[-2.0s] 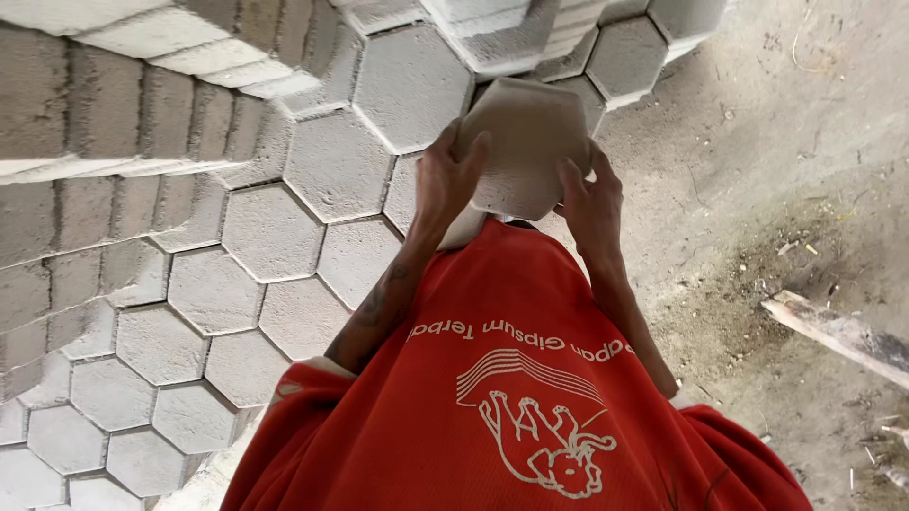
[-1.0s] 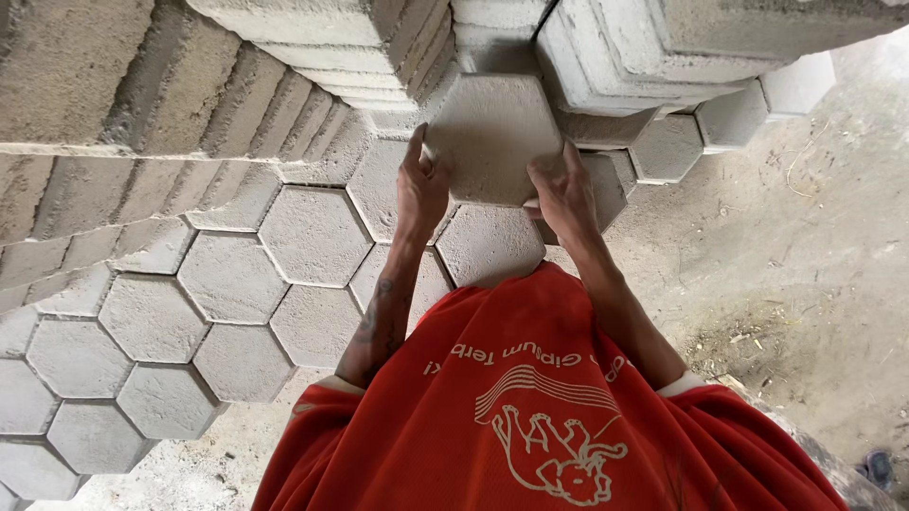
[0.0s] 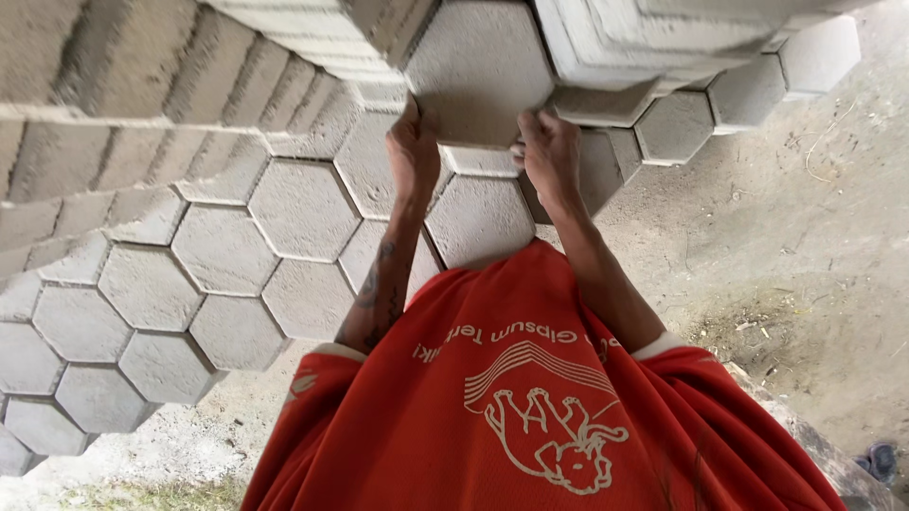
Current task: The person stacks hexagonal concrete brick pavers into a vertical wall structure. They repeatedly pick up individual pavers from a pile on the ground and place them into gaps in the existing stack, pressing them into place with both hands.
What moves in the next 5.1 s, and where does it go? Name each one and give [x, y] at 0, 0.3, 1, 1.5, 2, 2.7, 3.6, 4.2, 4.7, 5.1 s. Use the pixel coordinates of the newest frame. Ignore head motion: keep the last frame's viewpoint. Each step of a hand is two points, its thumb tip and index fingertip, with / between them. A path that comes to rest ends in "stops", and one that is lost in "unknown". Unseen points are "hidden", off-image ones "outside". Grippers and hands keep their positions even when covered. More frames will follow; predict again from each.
gray hexagonal concrete paver: [479, 74] [493, 101] [493, 101] [493, 101] [493, 101] [493, 101] [493, 101] hidden hidden hidden
gray hexagonal concrete paver: [594, 168] [594, 168] [577, 193] [591, 200] [595, 209] [601, 212] [482, 114] [480, 62] [499, 118] [499, 118]
gray hexagonal concrete paver: hidden hidden hidden hidden hidden hidden [583, 163] [583, 163] [583, 163] [565, 194]
left hand: [430, 116]/[416, 97] [501, 200]/[497, 231] [541, 211]/[547, 194] [561, 222]/[569, 223] [568, 174]/[571, 179] [561, 204]/[528, 175] [472, 190]/[472, 141] [475, 151]/[471, 93] [480, 178]/[458, 149] [561, 295]/[560, 274]
right hand: [525, 118]/[517, 127] [617, 158]/[596, 159] [586, 206]/[566, 196] [626, 187]/[615, 188] [628, 241]/[634, 235] [657, 232]/[679, 194] [490, 194]/[497, 145] [490, 152]/[496, 101] [544, 190]/[551, 162] [604, 200]/[623, 182]

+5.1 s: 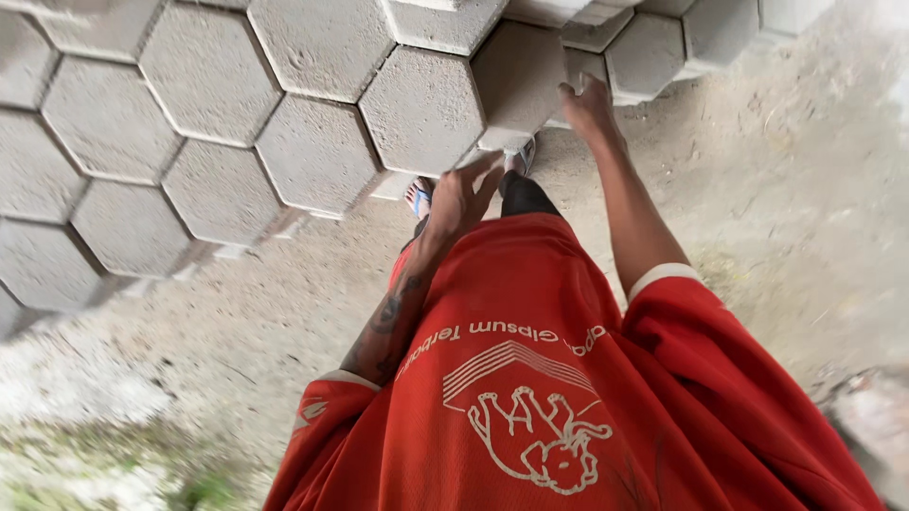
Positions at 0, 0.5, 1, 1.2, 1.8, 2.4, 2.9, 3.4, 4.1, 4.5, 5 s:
gray hexagonal concrete paver: [520, 78] [530, 100] [533, 106] [531, 105] [580, 107] outside outside outside outside outside outside
left hand: [500, 170]/[502, 153] [528, 152]/[500, 147] [524, 146]/[498, 149] [527, 143]/[499, 147] [556, 136]/[499, 120] outside [427, 18]/outside outside outside [325, 11]/outside [370, 19]/outside
right hand: [562, 84]/[584, 71] [558, 116]/[573, 115] [548, 73]/[551, 41] [546, 75]/[549, 51] [647, 91]/[661, 55] outside [463, 16]/outside outside outside outside outside

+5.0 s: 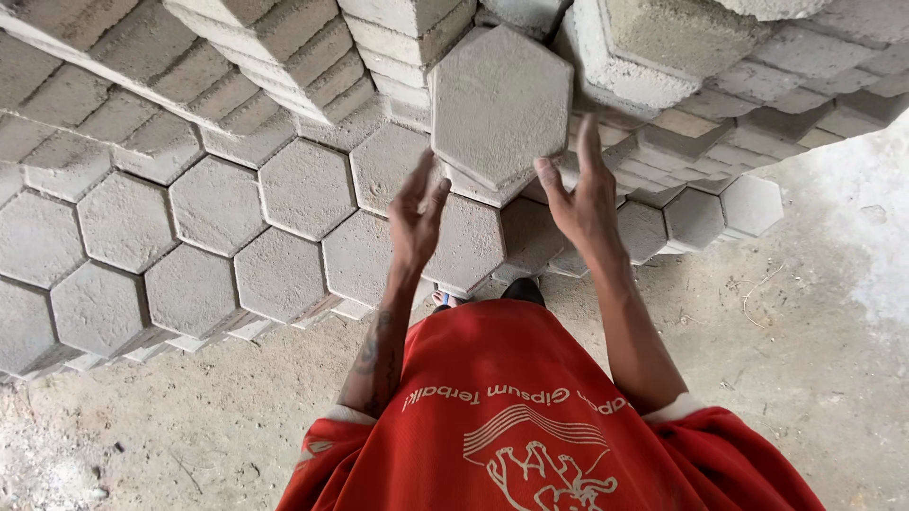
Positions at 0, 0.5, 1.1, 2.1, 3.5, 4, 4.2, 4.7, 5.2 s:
gray hexagonal concrete paver: [501, 104] [504, 90] [494, 70] hidden hidden hidden hidden [550, 63] [550, 63]
gray hexagonal concrete paver: [530, 237] [530, 237] [530, 237] [530, 232] [537, 249] [539, 253] [555, 271] [565, 250] [537, 125]
left hand: [448, 184]/[431, 149] [482, 165]/[436, 117] [466, 137]/[424, 97] [517, 303]/[522, 312] [521, 268]/[525, 278] [519, 280]/[524, 289] [537, 290]/[517, 280] [525, 278]/[493, 260] [506, 118]/[461, 84]
right hand: [540, 160]/[594, 108] [504, 169]/[564, 128] [496, 146]/[555, 108] [534, 243]/[526, 229] [552, 278]/[551, 284] [559, 238]/[565, 232] [575, 258]/[584, 253] [621, 259]/[627, 234] [599, 157]/[629, 133]

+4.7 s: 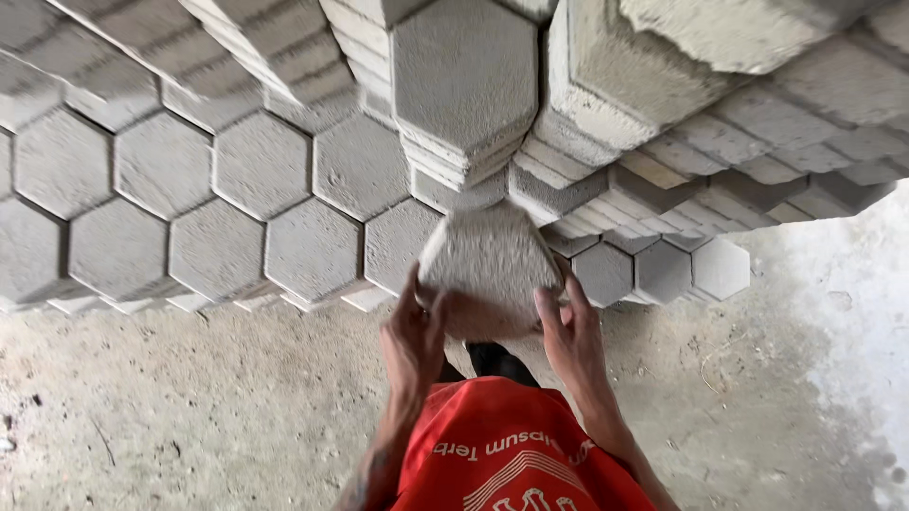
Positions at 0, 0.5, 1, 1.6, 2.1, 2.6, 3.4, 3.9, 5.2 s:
gray hexagonal concrete paver: [490, 274] [456, 131] [462, 92] [454, 28] [457, 100] stops
gray hexagonal concrete paver: [486, 254] [486, 254] [486, 254] [486, 254] [486, 254] [486, 254] [488, 283] [489, 281] [489, 91]
left hand: [444, 296]/[418, 270] [427, 116]/[392, 72] [433, 179]/[372, 86] [420, 122]/[358, 18] [410, 199]/[372, 148] [485, 352]/[485, 337] [475, 297]/[458, 296] [470, 297]/[456, 288] [409, 92]/[371, 27]
right hand: [544, 294]/[561, 270] [510, 176]/[562, 161] [447, 192]/[517, 161] [444, 133]/[502, 102] [495, 203]/[524, 161] [530, 304]/[535, 299] [506, 295]/[509, 305] [501, 267]/[509, 265] [551, 167]/[603, 114]

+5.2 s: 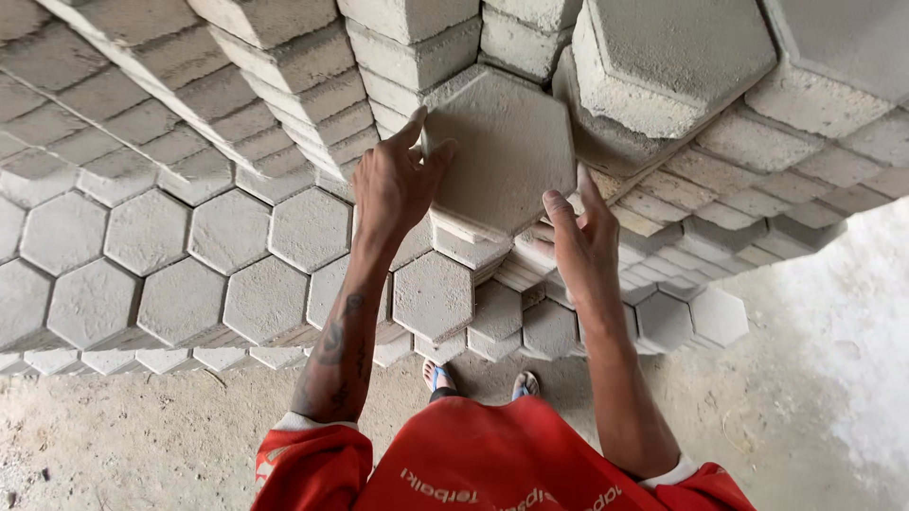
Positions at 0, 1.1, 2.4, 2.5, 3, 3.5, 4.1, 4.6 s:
gray hexagonal concrete paver: [498, 153] [486, 75] hidden hidden hidden hidden hidden [508, 81]
gray hexagonal concrete paver: [496, 309] [496, 309] [496, 309] [496, 309] [486, 327] [488, 334] [526, 373] [516, 205]
left hand: [450, 146]/[424, 109] [446, 141]/[403, 72] [509, 368]/[505, 366] [505, 375]/[501, 372] [479, 357]/[479, 368] [479, 353]/[473, 365] [504, 399]/[472, 383] [466, 224]/[424, 181]
right hand: [548, 185]/[580, 155] [468, 159]/[526, 135] [529, 320]/[536, 323] [521, 310]/[524, 313] [491, 354]/[496, 357] [502, 328]/[514, 322] [557, 370]/[555, 350] [593, 238]/[607, 199]

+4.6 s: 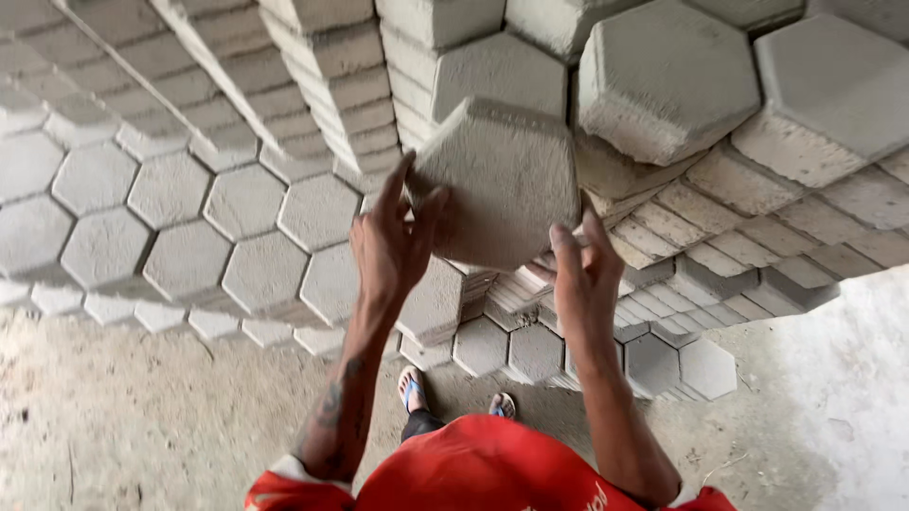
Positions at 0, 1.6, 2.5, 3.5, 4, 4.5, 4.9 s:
gray hexagonal concrete paver: hidden hidden [413, 284] [416, 296] [355, 191] [378, 184] [388, 169]
left hand: [447, 196]/[416, 153] [414, 196]/[414, 175] [372, 270]/[385, 263] [415, 281]/[432, 260] [338, 177]/[338, 172] [349, 180]/[350, 182] [357, 167]/[350, 178]

